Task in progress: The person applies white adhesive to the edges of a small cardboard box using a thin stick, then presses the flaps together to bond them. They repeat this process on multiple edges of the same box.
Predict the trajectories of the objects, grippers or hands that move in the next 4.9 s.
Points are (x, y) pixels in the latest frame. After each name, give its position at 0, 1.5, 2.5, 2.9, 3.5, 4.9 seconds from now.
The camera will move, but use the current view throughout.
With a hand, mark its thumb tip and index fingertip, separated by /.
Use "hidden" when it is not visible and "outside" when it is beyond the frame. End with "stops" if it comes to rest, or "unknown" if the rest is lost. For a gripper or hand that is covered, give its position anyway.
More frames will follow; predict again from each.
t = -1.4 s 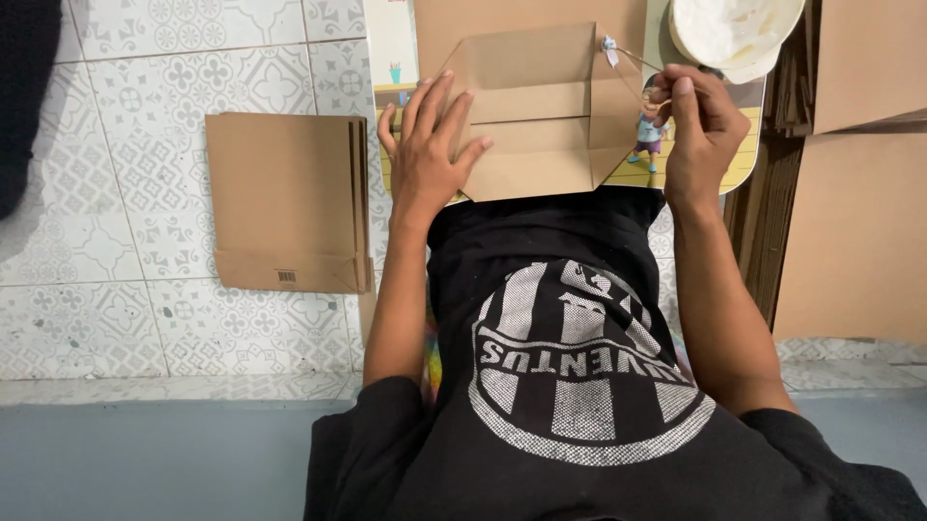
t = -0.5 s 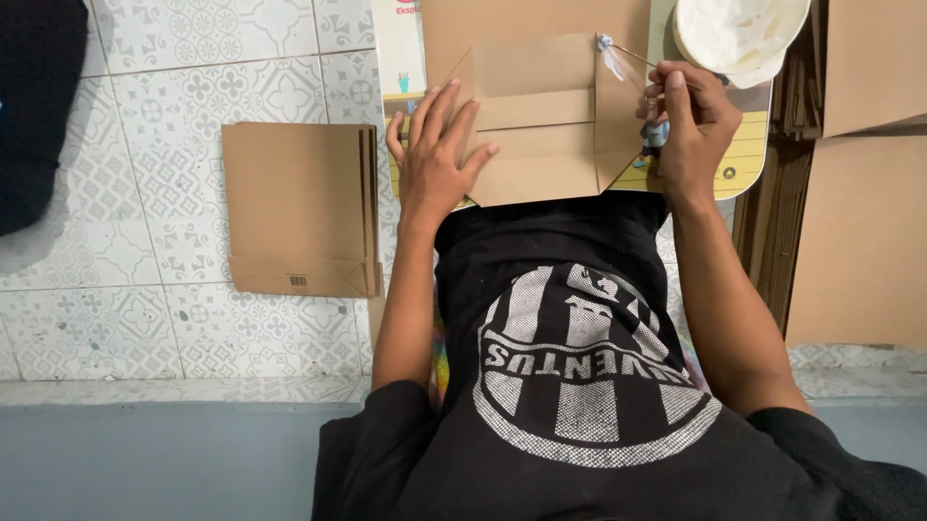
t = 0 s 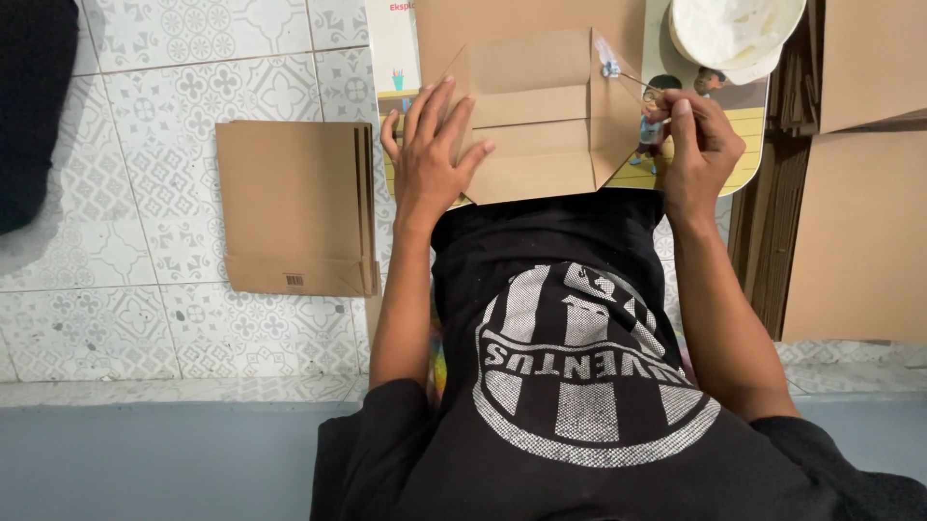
thin glue stick with blue tip: (645, 85) (665, 90) (667, 94) (632, 61) (634, 72) (644, 69)
right hand: (679, 103)/(668, 94) (687, 120)/(677, 110) (686, 119)/(676, 110) (652, 80)/(640, 74) (654, 91)/(644, 82) (669, 88)/(657, 80)

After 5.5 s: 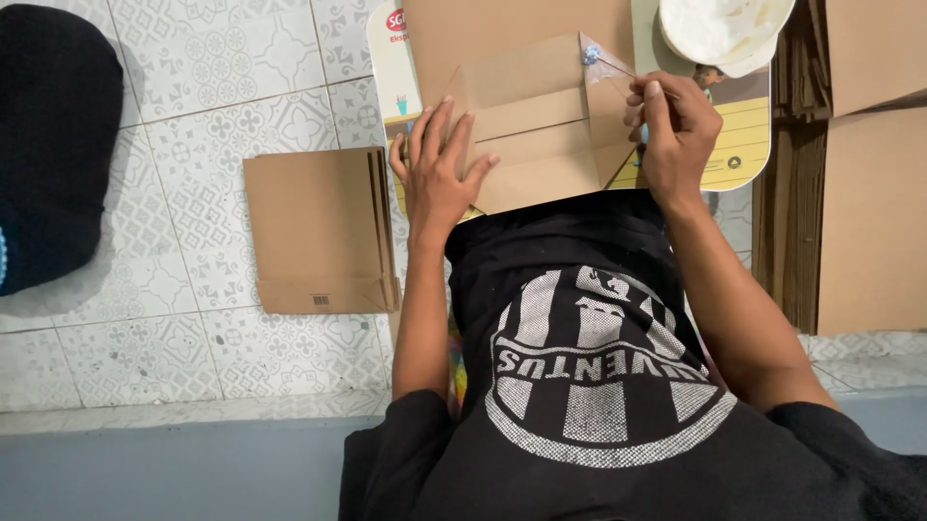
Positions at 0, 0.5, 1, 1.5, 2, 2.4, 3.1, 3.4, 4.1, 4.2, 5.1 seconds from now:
folded brown cardboard bag: (524, 98) (523, 96) (541, 102) (546, 105) (551, 103) (552, 101) (554, 101) (552, 101) (549, 103) (547, 96) (540, 94)
thin glue stick with blue tip: (627, 72) (676, 89) (524, 121) (501, 91) (498, 105) (506, 87) (506, 86) (490, 109) (508, 76) (520, 61) (757, 42)
left hand: (498, 157)/(471, 117) (497, 157)/(463, 119) (494, 160)/(458, 131) (486, 159)/(452, 137) (493, 159)/(452, 135) (493, 160)/(453, 135) (495, 160)/(449, 130) (496, 161)/(448, 131) (492, 162)/(454, 134) (490, 163)/(454, 134) (476, 159)/(452, 129)
right hand: (651, 88)/(638, 83) (712, 121)/(698, 110) (546, 132)/(538, 124) (520, 83)/(518, 83) (513, 94)/(508, 99) (518, 72)/(515, 76) (520, 68)/(518, 74) (499, 89)/(495, 95) (527, 61)/(522, 63) (541, 51)/(536, 53) (773, 45)/(776, 36)

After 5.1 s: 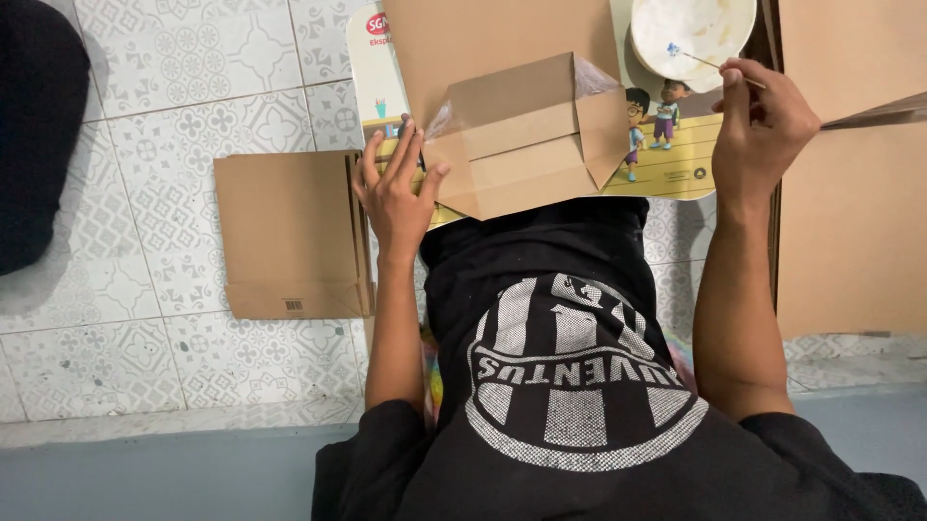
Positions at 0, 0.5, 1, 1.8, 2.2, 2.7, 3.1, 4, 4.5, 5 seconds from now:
folded brown cardboard bag: (510, 103) (511, 111) (515, 113) (518, 115) (520, 118) (522, 113) stops
thin glue stick with blue tip: (711, 65) (705, 70) (721, 66) (714, 87) (706, 69) (478, 125) (470, 149) (465, 148) (481, 118) (487, 117)
left hand: (447, 164)/(423, 133) (448, 166)/(424, 135) (453, 168)/(424, 133) (458, 170)/(430, 141) (459, 169)/(428, 142) (461, 171)/(427, 141) stops
right hand: (726, 69)/(728, 61) (734, 74)/(732, 68) (748, 73)/(742, 68) (760, 84)/(754, 84) (748, 91)/(739, 83) (497, 134)/(488, 125) (492, 158)/(481, 152) (482, 158)/(466, 149) (494, 122)/(486, 118) (498, 124)/(489, 119)

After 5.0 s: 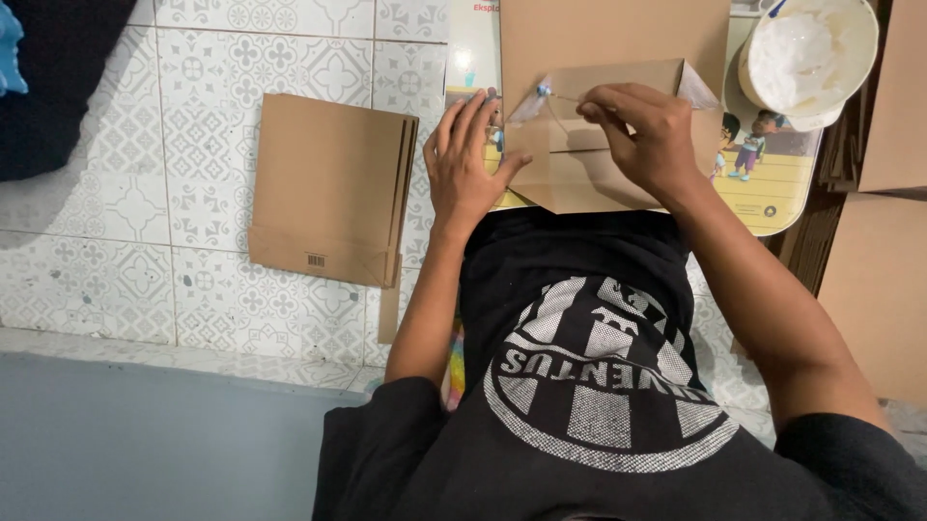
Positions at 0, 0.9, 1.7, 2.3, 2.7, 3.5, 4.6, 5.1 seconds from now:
folded brown cardboard bag: (611, 103) (610, 103) (608, 109) (609, 107) (612, 103) (605, 97) (582, 113) (583, 116)
thin glue stick with blue tip: (581, 101) (548, 118) (584, 121) (564, 120) (558, 122) (876, 73) (823, 115) (823, 115)
left hand: (535, 156)/(494, 102) (532, 156)/(490, 103) (529, 158)/(492, 104) (532, 159)/(492, 105) (533, 158)/(494, 106) (518, 142)/(493, 84) (486, 144)/(485, 96) (524, 164)/(530, 128)
right hand: (589, 111)/(583, 104) (549, 123)/(541, 114) (597, 120)/(591, 116) (575, 123)/(565, 116) (567, 124)/(558, 117) (913, 96)/(910, 81) (664, 150)/(685, 95) (625, 141)/(641, 132)

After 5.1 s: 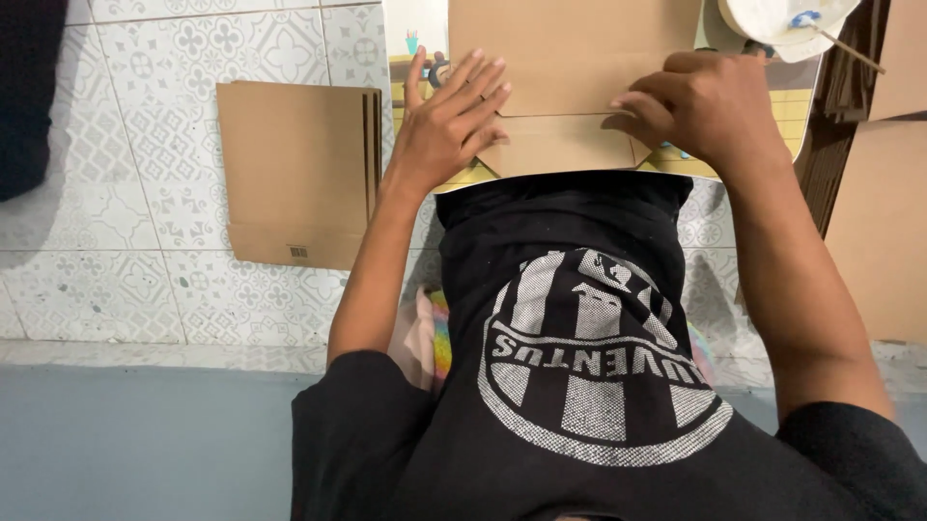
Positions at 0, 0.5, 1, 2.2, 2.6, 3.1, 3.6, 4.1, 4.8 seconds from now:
folded brown cardboard bag: (571, 72) (584, 61) (574, 84) (566, 94) (568, 79) (576, 69) (578, 68) (557, 61) (579, 74)
left hand: (509, 131)/(513, 90) (500, 122)/(482, 100) (516, 125)/(483, 68) (502, 117)/(466, 67) (503, 123)/(490, 76) (488, 117)/(483, 89) (499, 110)/(497, 87) (508, 125)/(497, 95) (507, 128)/(485, 111)
right hand: (619, 97)/(636, 85) outside/(459, 53) (515, 24)/(525, 59) (532, 59)/(542, 77) (624, 79)/(628, 79) (716, 104)/(719, 92) (751, 99)/(752, 95) (747, 98)/(748, 92) (782, 94)/(777, 102)

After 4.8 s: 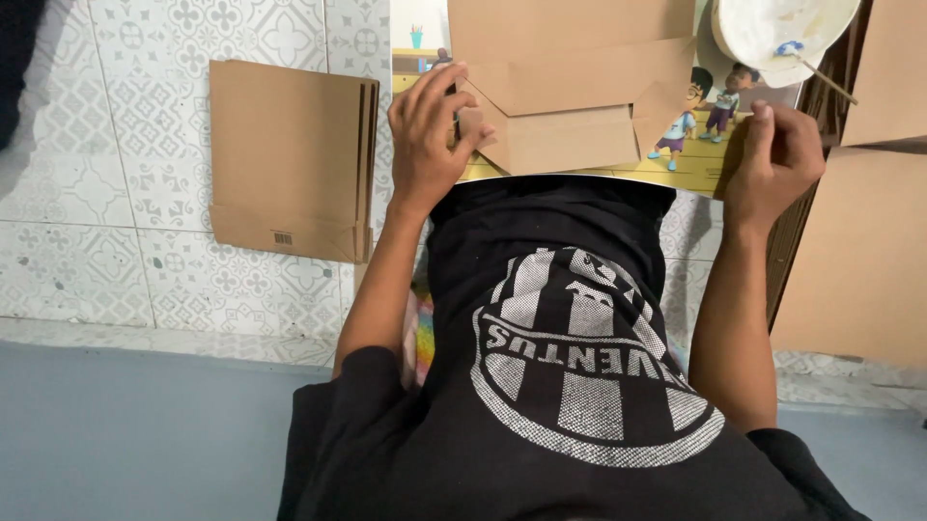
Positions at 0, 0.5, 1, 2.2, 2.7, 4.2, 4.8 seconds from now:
folded brown cardboard bag: (571, 75) (570, 77) (564, 69) (565, 77) (565, 77) (548, 74) (547, 73)
thin glue stick with blue tip: (821, 75) (821, 75) (815, 72) (832, 56) hidden (656, 119) (587, 154)
left hand: (496, 126)/(474, 107) (505, 153)/(501, 121) (509, 143)/(494, 109) (513, 148)/(503, 101) (514, 148)/(503, 101) (517, 136)/(498, 92) (518, 134)/(499, 90)
right hand: (764, 108)/(759, 115) (842, 77)/(867, 57) (813, 112)/(797, 72) (889, 25)/(860, 48) outside/(899, 62) (686, 147)/(677, 140) (621, 178)/(618, 173)

